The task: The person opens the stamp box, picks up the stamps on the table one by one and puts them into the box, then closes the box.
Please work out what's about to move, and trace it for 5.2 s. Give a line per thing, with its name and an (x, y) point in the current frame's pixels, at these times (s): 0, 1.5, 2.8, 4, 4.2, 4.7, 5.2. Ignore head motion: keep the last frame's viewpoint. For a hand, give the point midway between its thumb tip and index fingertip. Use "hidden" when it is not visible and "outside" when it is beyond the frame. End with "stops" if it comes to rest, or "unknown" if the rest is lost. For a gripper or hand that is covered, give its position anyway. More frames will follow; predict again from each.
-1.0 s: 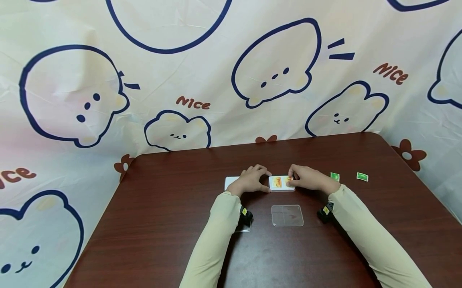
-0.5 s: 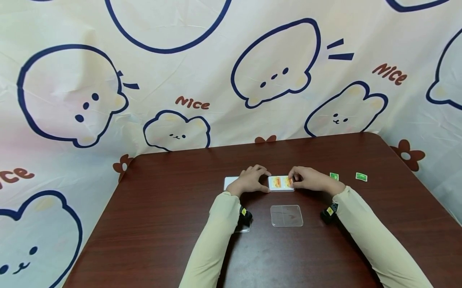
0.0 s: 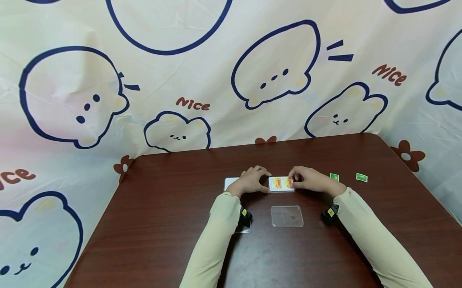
left hand: (267, 183) (229, 181) (225, 184) stops
right hand: (286, 183) (321, 174) (330, 178) (327, 181) stops

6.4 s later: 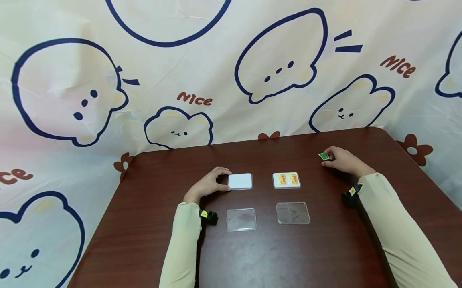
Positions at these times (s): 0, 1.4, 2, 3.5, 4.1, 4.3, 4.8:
green stamp: (324, 157) (327, 158) (322, 161) (318, 162) (299, 158) (288, 159) (259, 165)
right hand: (319, 159) (320, 160) (316, 162) (314, 162) (295, 159) (284, 160) (255, 166)

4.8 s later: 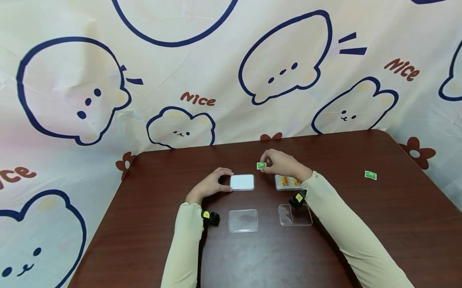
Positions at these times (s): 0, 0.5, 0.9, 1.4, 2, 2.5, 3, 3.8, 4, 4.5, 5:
green stamp: (261, 166) (246, 174) (241, 178) (239, 180) stops
right hand: (258, 167) (242, 175) (236, 179) (234, 181) (237, 178) (260, 170) (298, 164) (354, 165) (362, 167) (369, 172) (367, 175)

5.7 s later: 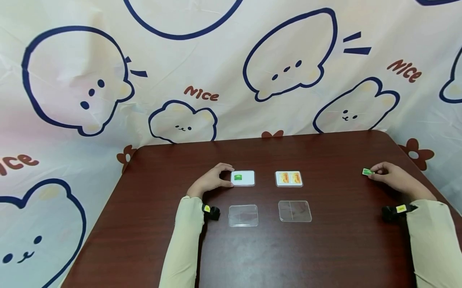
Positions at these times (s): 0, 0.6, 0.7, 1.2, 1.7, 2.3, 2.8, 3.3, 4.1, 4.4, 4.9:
green stamp: (367, 172) (346, 166) (343, 165) (320, 156) (294, 152) (266, 164) (254, 172) (250, 177) stops
right hand: (364, 173) (342, 167) (339, 165) (318, 156) (293, 154) (264, 165) (251, 172) (246, 177) (245, 179) (246, 187) (247, 214)

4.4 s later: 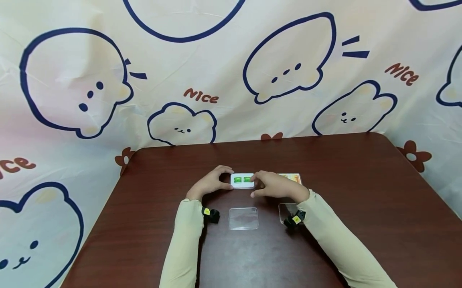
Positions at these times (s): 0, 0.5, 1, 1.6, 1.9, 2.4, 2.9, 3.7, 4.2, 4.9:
clear plastic lid: (243, 218) (243, 218) (244, 218) (244, 214) (245, 200) (244, 182) stops
right hand: (246, 189) (247, 216) (245, 218) (246, 213) (247, 199) (246, 181) (244, 179) stops

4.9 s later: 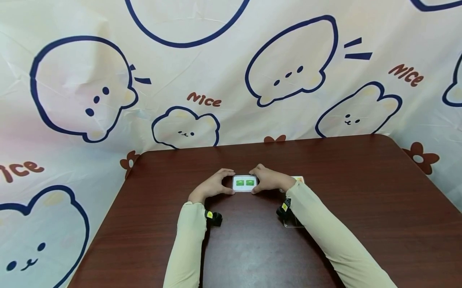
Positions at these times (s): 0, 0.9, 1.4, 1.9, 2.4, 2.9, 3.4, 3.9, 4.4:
clear plastic lid: (292, 222) (292, 222) (292, 222) (292, 222) (299, 218) (299, 194) (293, 183) stops
left hand: (231, 183) (248, 172) (268, 175) (274, 178) (275, 182) stops
right hand: (245, 182) (261, 179) (282, 195) (295, 216) (297, 217) (296, 193) (290, 182) stops

